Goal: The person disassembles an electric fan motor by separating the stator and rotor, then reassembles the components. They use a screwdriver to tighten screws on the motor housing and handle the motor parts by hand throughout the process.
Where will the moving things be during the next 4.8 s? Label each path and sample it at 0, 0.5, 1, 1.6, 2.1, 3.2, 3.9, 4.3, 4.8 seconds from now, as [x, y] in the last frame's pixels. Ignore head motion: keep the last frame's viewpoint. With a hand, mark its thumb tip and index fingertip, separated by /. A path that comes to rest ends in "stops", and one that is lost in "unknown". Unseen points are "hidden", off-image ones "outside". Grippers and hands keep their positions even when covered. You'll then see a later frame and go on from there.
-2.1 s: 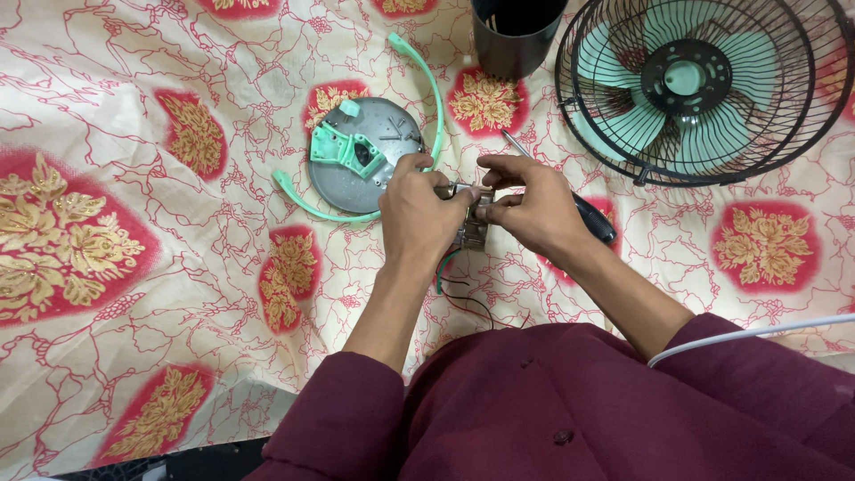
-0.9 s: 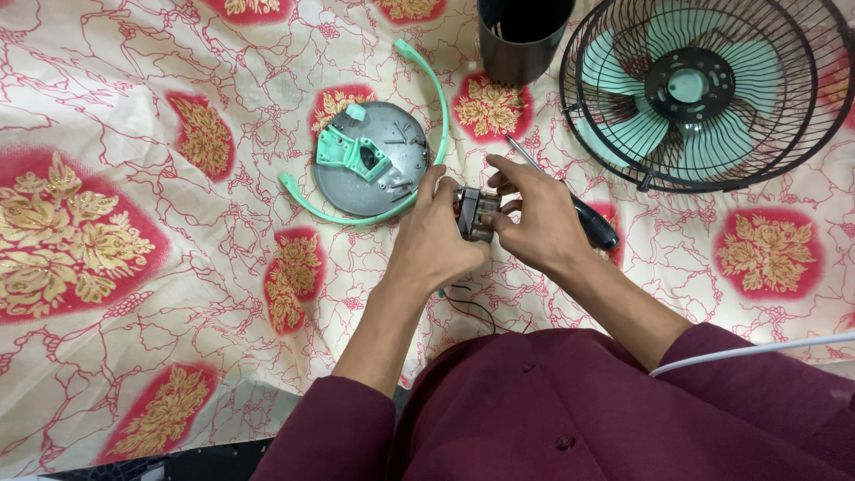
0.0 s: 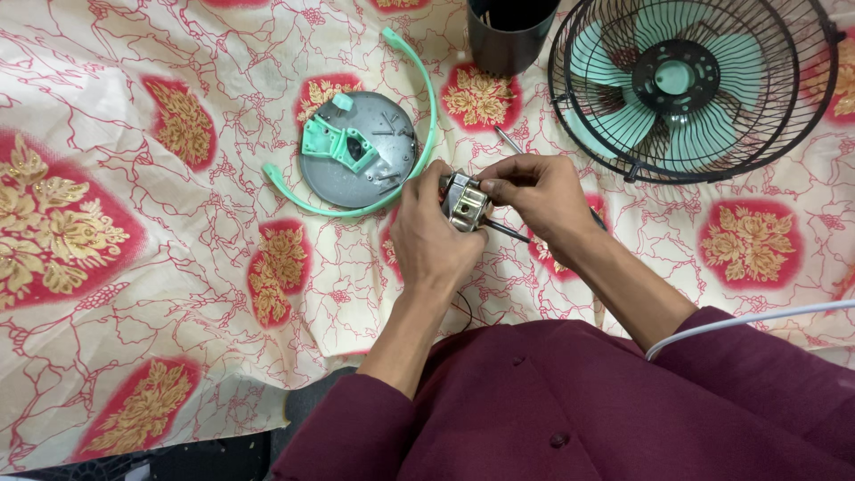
metal fan motor: [465, 204] [465, 209] [473, 199] [469, 190] [467, 194] [482, 214] [468, 211] [450, 211] [449, 211]
black-handled screwdriver: [568, 198] [568, 198] [568, 198] [568, 198] [568, 198] [568, 198] [572, 166] [584, 168] [549, 226]
left hand: [479, 224]/[444, 167] [473, 223]/[443, 176] [480, 219]/[449, 170] [483, 215]/[451, 167] [488, 215]/[448, 168] [497, 228]/[463, 185] [485, 227]/[448, 182] [465, 235]/[434, 181] [469, 226]/[431, 179]
right hand: [484, 186]/[482, 177] [484, 194]/[485, 191] [471, 221]/[482, 176] [476, 206]/[486, 167] [485, 174]/[491, 172] [494, 181]/[492, 177] [552, 213]/[566, 170] [576, 205]/[598, 164] [579, 242]/[565, 221]

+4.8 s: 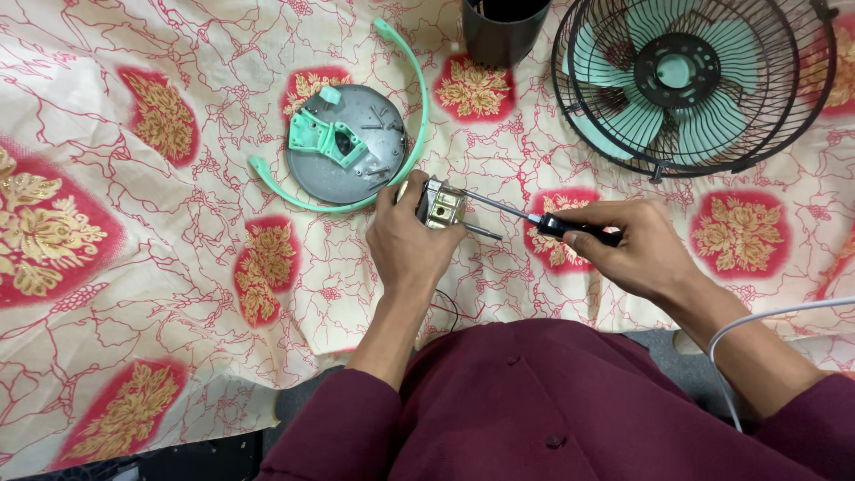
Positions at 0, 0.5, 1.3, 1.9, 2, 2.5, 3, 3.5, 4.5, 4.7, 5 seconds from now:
right hand: [570, 238]/[557, 216] [563, 240]/[552, 214] [566, 239]/[553, 217] [569, 236]/[556, 215] [566, 237]/[555, 214] [567, 237]/[556, 212] [560, 254]/[560, 230] [558, 248]/[564, 220] [550, 257]/[553, 213] [557, 231]/[559, 219] [546, 252]/[557, 209]

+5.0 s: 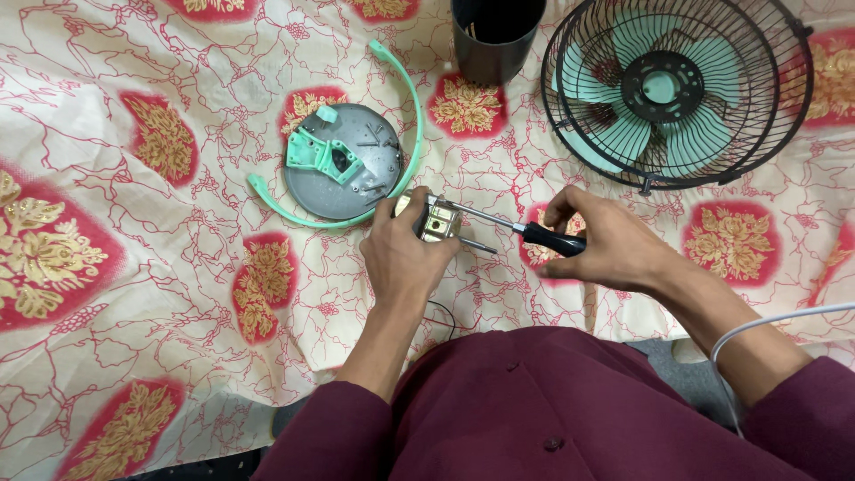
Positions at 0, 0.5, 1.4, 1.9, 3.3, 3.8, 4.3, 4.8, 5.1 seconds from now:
right hand: [539, 266]/[550, 223] [537, 248]/[552, 222] [556, 222]/[556, 223] [552, 234]/[560, 233] [536, 226]/[551, 239] [540, 217]/[545, 229] [538, 229]/[541, 208] [538, 236]/[547, 209] [524, 223]/[538, 219]

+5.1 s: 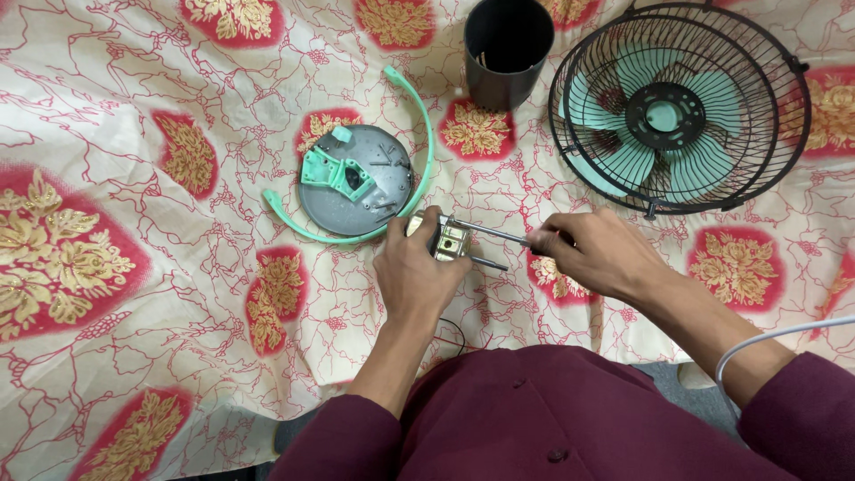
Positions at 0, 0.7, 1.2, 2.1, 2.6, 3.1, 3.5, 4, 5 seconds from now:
right hand: [530, 244]/[544, 241] [524, 270]/[536, 234] [542, 247]/[538, 235] [549, 269]/[543, 220] [538, 244]/[541, 236] [548, 244]/[546, 244] [550, 256]/[551, 230] [543, 272]/[541, 232] [553, 270]/[553, 246]

